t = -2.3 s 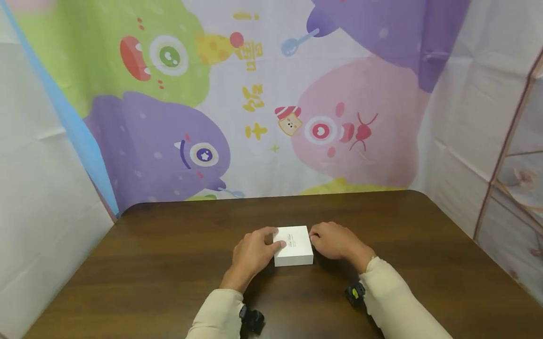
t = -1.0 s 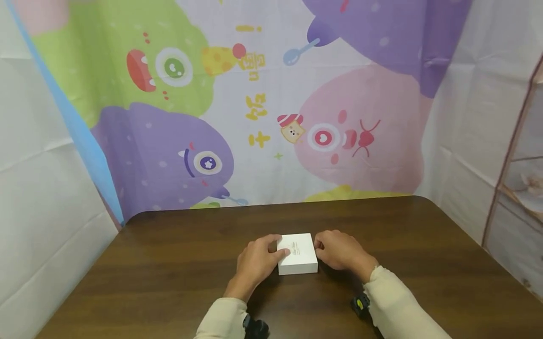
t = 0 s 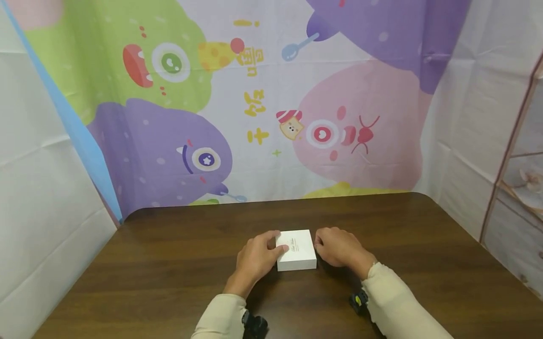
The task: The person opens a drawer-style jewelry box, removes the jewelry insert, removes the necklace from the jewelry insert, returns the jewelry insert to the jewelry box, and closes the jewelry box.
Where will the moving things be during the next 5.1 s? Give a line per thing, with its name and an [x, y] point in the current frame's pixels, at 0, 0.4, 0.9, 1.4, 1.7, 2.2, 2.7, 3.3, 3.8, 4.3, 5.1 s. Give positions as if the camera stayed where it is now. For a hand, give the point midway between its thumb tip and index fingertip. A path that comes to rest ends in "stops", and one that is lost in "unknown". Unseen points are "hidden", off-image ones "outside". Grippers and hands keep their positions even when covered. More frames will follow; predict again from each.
right hand: [314, 243] [314, 243] [317, 242] [321, 243] [322, 243] [323, 244] [324, 244] [326, 244] [330, 243] stops

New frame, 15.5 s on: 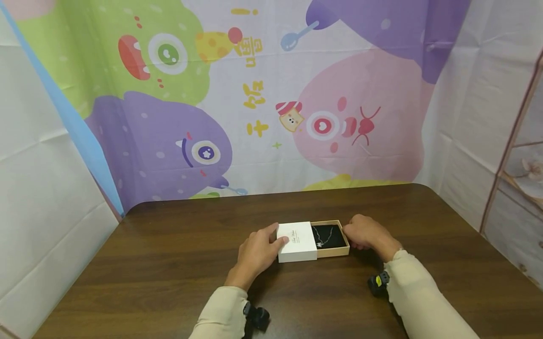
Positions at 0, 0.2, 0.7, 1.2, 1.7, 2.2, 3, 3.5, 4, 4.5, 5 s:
right hand: [343, 232] [343, 232] [344, 233] [344, 230] [343, 227] [344, 224] [340, 220] [340, 219] [339, 219] stops

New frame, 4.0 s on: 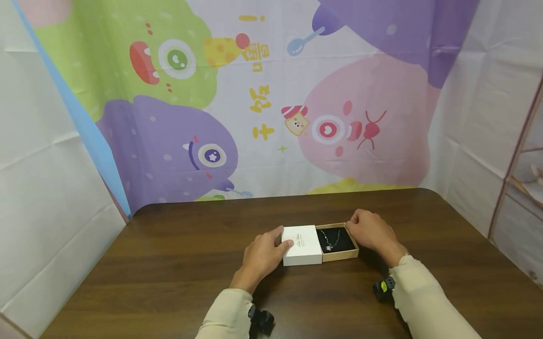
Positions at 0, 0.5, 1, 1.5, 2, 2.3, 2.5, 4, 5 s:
right hand: [344, 223] [342, 224] [341, 225] [340, 225] [338, 228] [337, 230] [337, 232] [338, 238] [341, 241]

